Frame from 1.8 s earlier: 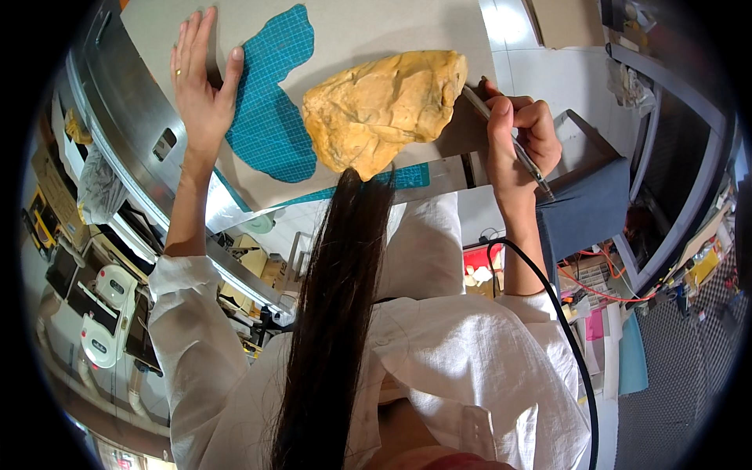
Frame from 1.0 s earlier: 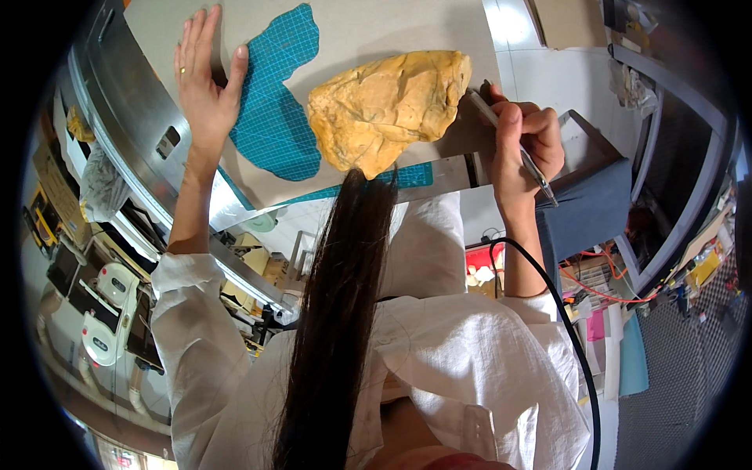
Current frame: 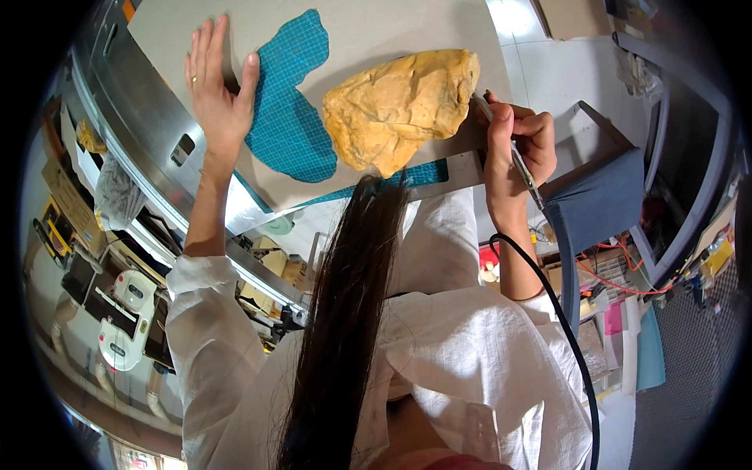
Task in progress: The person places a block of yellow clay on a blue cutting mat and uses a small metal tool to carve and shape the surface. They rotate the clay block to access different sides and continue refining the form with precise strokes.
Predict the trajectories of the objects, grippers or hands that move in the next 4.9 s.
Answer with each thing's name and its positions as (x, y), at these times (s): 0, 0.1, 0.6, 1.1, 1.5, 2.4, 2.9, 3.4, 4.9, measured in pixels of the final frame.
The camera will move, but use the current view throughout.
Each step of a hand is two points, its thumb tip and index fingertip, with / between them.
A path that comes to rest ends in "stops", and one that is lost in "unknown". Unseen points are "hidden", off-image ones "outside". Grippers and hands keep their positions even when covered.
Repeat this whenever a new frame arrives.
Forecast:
silver pen-like tool: (511, 148) (511, 148) (511, 150) (510, 151) (511, 152) (512, 158) (512, 159) (511, 162) (506, 166)
right hand: (496, 107)/(506, 129) (496, 107)/(506, 129) (493, 109)/(506, 131) (491, 111)/(503, 133) (493, 112)/(507, 136) (494, 119)/(506, 140) (495, 118)/(506, 142) (493, 122)/(506, 145) (493, 127)/(502, 150)

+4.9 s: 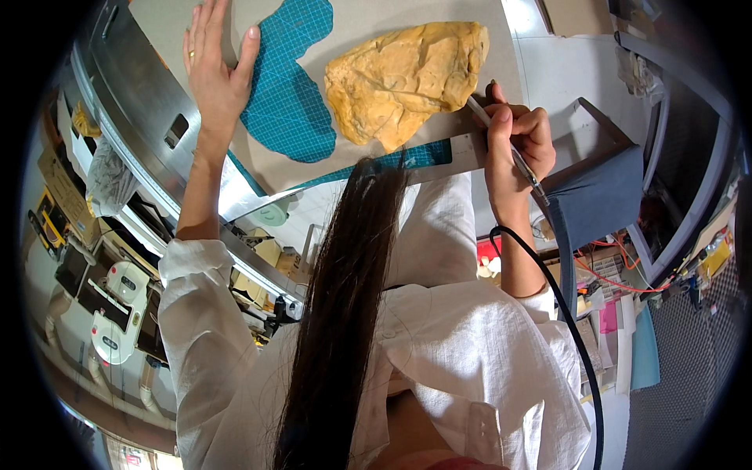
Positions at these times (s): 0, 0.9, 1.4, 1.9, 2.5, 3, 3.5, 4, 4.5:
silver pen-like tool: (511, 148) (509, 152) (506, 154) (502, 156) (500, 158) (544, 144) (533, 131) (542, 120) (546, 116)
cardboard sheet with a cutout: (354, 23) (354, 23) (354, 23) (354, 23) (354, 23) outside outside outside (307, 0)
right hand: (498, 108)/(506, 132) (493, 111)/(502, 136) (491, 114)/(499, 138) (489, 114)/(498, 140) (494, 119)/(499, 142) (552, 116)/(540, 105) (512, 100)/(529, 98) (514, 97)/(532, 91) (518, 92)/(534, 85)

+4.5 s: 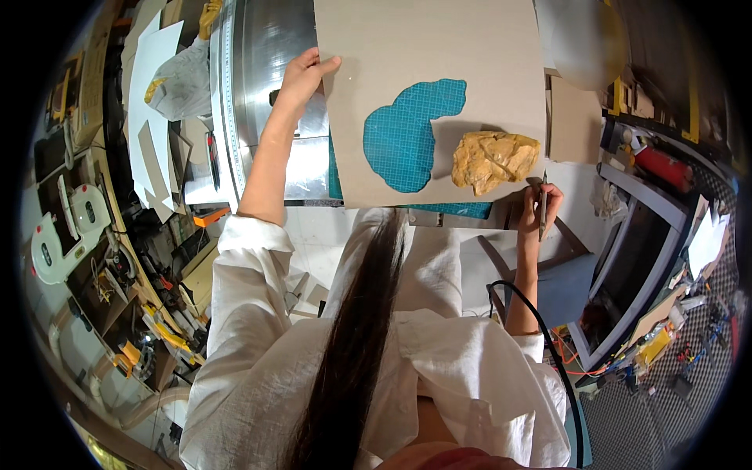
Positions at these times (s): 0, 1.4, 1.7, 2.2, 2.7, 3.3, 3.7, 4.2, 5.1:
silver pen-like tool: (543, 207) (557, 156) (555, 143) (554, 138) (551, 118) (505, 55) (504, 58) (515, 89) (536, 156)
cardboard sheet with a cutout: (431, 73) (398, 104) (391, 111) (389, 120) (386, 131) (377, 131) (377, 127) (371, 115) (392, 107)
yellow rock-like clay block: (493, 160) (491, 152) (486, 149) (484, 150) (484, 143) (464, 99) (461, 94) (458, 112) (467, 114)
teal gridded cutting mat: (403, 127) (410, 175) (415, 180) (415, 184) (428, 191) (437, 171) (434, 166) (415, 168) (409, 123)
left hand: (341, 59)/(335, 54) (319, 170)/(309, 185) (321, 193)/(316, 202) (328, 205)/(323, 208) (381, 230)/(373, 231) (407, 229)/(401, 229) (400, 230)/(394, 237) (366, 228)/(363, 237) (375, 71)/(371, 36)
right hand: (530, 189)/(541, 187) (542, 147)/(548, 136) (536, 133)/(542, 123) (535, 131)/(542, 121) (535, 110)/(537, 100) (493, 47)/(489, 38) (498, 50)/(488, 36) (515, 87)/(506, 66) (540, 140)/(535, 132)

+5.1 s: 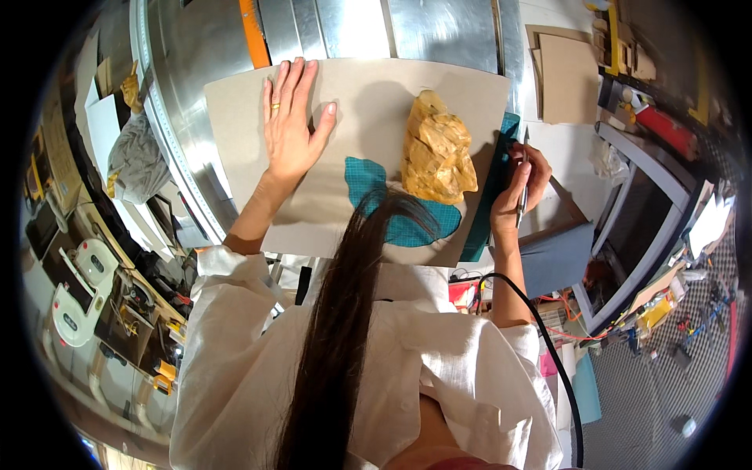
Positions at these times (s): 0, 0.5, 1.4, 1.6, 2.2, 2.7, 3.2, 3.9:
silver pen-like tool: (523, 179) (522, 177) (519, 177) (519, 177) (530, 172) (528, 114) (507, 103) (509, 104)
right hand: (527, 162)/(523, 147) (522, 161)/(532, 149) (520, 160)/(528, 149) (520, 159)/(527, 148) (525, 152)/(531, 142) (514, 80)/(523, 107) (482, 76)/(500, 103) (483, 77)/(503, 103)

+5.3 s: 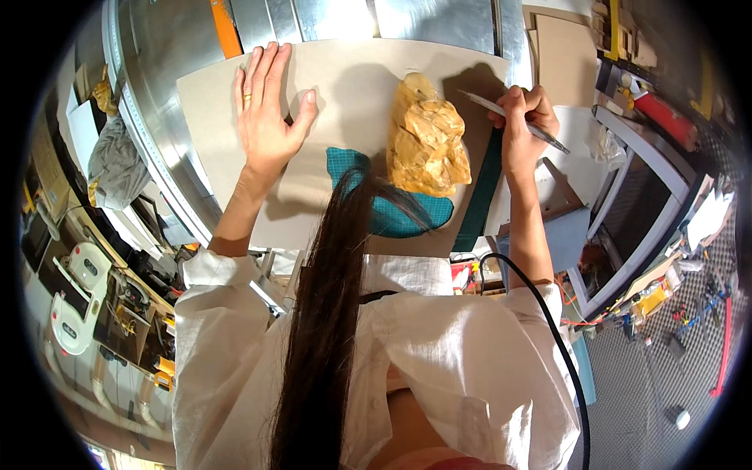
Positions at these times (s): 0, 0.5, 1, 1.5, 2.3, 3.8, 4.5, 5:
silver pen-like tool: (516, 119) (506, 117) (507, 118) (509, 120) (512, 122) (512, 137) stops
right hand: (510, 85)/(514, 116) (493, 88)/(499, 112) (494, 87)/(501, 112) (496, 88)/(505, 115) (497, 94)/(507, 117) (503, 106)/(509, 133) (502, 109)/(509, 135) (501, 112)/(508, 136)

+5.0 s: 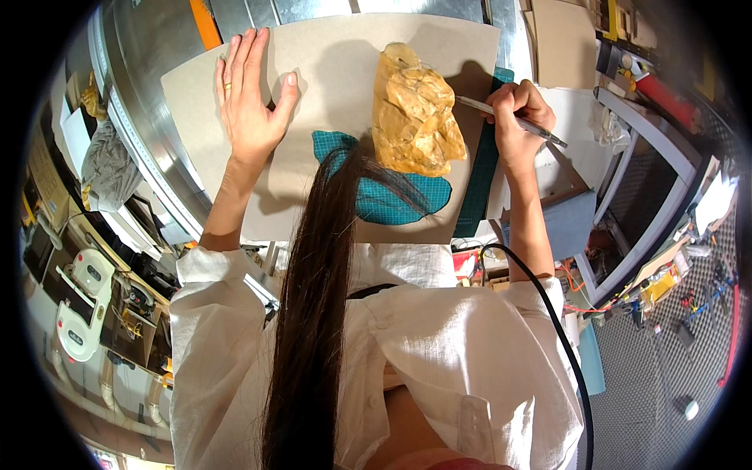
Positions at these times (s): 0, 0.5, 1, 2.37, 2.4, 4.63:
silver pen-like tool: (512, 119) (513, 127) (511, 126) (533, 121) (533, 121) (512, 133)
right hand: (497, 87)/(506, 111) (499, 92)/(507, 120) (496, 93)/(504, 119) (555, 108)/(530, 92) (554, 105)/(530, 91) (491, 99)/(497, 123)

